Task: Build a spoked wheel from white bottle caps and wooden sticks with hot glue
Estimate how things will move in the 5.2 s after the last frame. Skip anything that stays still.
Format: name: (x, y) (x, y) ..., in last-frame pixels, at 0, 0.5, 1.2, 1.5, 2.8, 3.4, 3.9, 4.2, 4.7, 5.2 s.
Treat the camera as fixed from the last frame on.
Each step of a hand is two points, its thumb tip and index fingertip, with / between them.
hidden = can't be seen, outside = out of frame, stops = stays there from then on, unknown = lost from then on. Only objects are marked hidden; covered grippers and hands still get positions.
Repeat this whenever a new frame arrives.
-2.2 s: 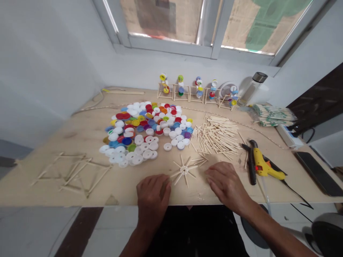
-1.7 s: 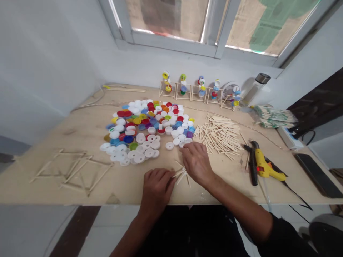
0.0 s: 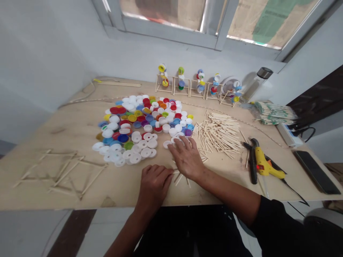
yellow hot glue gun: (263, 162) (263, 162) (263, 162) (263, 162) (241, 158) (221, 155) (208, 182) (206, 184) (205, 184) (202, 181)
left hand: (171, 174)/(173, 177) (168, 182)/(171, 174) (175, 186)/(174, 185) (175, 186)/(175, 183) (175, 182)/(178, 180) stops
right hand: (173, 156)/(169, 147) (190, 146)/(186, 139) (277, 170)/(272, 161) (272, 176)/(266, 163) (240, 164)/(233, 163) (220, 160)/(217, 163) (209, 192)/(207, 192) (206, 192)/(210, 195) (206, 192)/(210, 195) (202, 189)/(206, 191)

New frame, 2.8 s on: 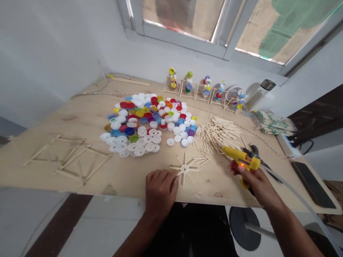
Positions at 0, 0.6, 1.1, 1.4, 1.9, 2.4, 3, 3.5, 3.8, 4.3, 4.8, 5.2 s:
yellow hot glue gun: (241, 158) (223, 154) (208, 180) (206, 181) (206, 181) (202, 179) (202, 177) (204, 180) (203, 178) (203, 175) (206, 176) (208, 178)
right hand: (239, 166)/(233, 165) (221, 160)/(218, 163) (208, 189)/(206, 190) (205, 190)/(208, 194) (204, 190)/(208, 194) (201, 187)/(204, 190) (200, 185)/(206, 190) (203, 188)/(207, 192) (201, 186)/(206, 191) (201, 182)/(205, 187) (204, 183)/(210, 189) (206, 185)/(212, 191)

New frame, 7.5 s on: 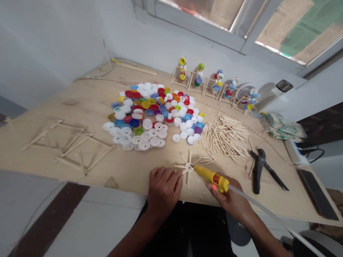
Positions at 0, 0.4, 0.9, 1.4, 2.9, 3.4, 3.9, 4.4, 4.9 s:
yellow hot glue gun: (212, 178) (209, 178) (210, 180) (211, 179) (309, 195) (280, 178) (269, 177) stops
left hand: (181, 175)/(182, 176) (181, 175)/(183, 176) (181, 176)/(183, 176) (181, 175)/(182, 176) (180, 177)/(183, 176) (182, 180)/(183, 175) (170, 164)/(172, 161) (177, 142)/(179, 138) (178, 142)/(180, 137)
right hand: (209, 184)/(214, 189) (207, 185)/(211, 190) (208, 187)/(212, 192) (209, 185)/(213, 190) (283, 193)/(276, 183) (277, 184)/(273, 177) (270, 184)/(271, 172) (294, 200)/(296, 185) (246, 197)/(243, 184)

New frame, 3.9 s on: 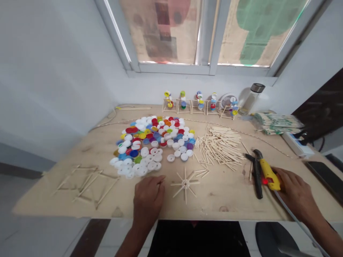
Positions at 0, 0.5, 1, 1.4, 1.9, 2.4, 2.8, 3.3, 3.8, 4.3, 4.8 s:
wheel with wooden stick spokes: (185, 183) (185, 183) (185, 183) (185, 183) (185, 183) (185, 183) (185, 183) (186, 184) (186, 184) (188, 190) (185, 200)
white bottle cap with hole: (170, 158) (170, 158) (173, 158) (180, 179) (185, 183) (186, 183) (186, 183) (186, 183) (186, 183) (188, 189) (189, 199)
left hand: (163, 183)/(166, 179) (169, 161)/(171, 157) (172, 161)/(173, 156) (178, 182)/(180, 174) (183, 187)/(187, 178) (184, 187)/(188, 178) (182, 188)/(183, 178) (168, 194)/(169, 185) (169, 190)/(174, 184) (171, 194)/(174, 186) (179, 205)/(179, 193)
right hand: (275, 183)/(273, 169) (301, 195)/(298, 179) (239, 201)/(235, 188) (214, 196)/(209, 191) (213, 197)/(208, 192) (213, 198)/(208, 193) (213, 197)/(208, 193) (198, 190)/(193, 181) (186, 187)/(183, 181) (188, 196)/(185, 185) (189, 209)/(186, 194)

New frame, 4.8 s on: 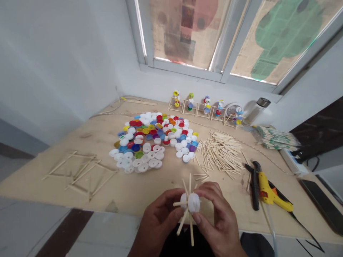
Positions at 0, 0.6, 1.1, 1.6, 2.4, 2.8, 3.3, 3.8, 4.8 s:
wheel with wooden stick spokes: (187, 203) (186, 207) (184, 209) (183, 211) (182, 211) (182, 209) (182, 202) (180, 199) (171, 197)
white bottle cap with hole: (194, 203) (191, 208) (187, 212) (188, 214) (187, 214) (185, 211) (185, 202) (181, 197) (172, 196)
small bunch of short wooden sticks: (202, 177) (202, 177) (202, 177) (202, 177) (202, 177) (202, 177) (202, 177) (202, 177) (210, 161)
left hand: (184, 208)/(184, 195) (184, 211)/(183, 201) (185, 210)/(184, 201) (186, 213)/(183, 205) (185, 213)/(182, 205) (185, 212)/(182, 204) (186, 207)/(182, 198) (182, 201)/(182, 192) (170, 202)/(170, 191)
right hand: (195, 212)/(194, 197) (195, 219)/(195, 201) (192, 221)/(192, 204) (192, 224)/(192, 204) (193, 221)/(192, 204) (189, 220)/(189, 204) (186, 210)/(187, 197) (206, 203)/(203, 191) (210, 167)/(207, 168)

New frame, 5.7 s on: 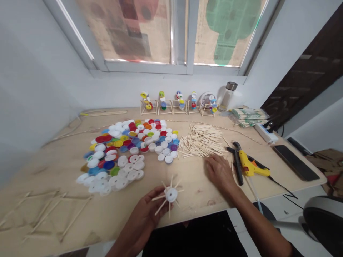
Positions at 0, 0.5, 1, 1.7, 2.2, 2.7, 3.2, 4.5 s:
wheel with wooden stick spokes: (170, 196) (170, 191) stops
left hand: (169, 197)/(166, 189) (161, 182)/(162, 179) (181, 166)/(184, 166) (187, 153)/(190, 153) (194, 152)/(192, 155) (193, 149)/(192, 152) (192, 149)/(192, 151) (194, 164)/(194, 168)
right hand: (209, 165)/(205, 163) (208, 164)/(204, 162) (204, 162)/(201, 161) (204, 159)/(200, 156) (204, 157)/(200, 155) (205, 158)/(202, 156) (203, 162)/(201, 166) (203, 165)/(202, 170)

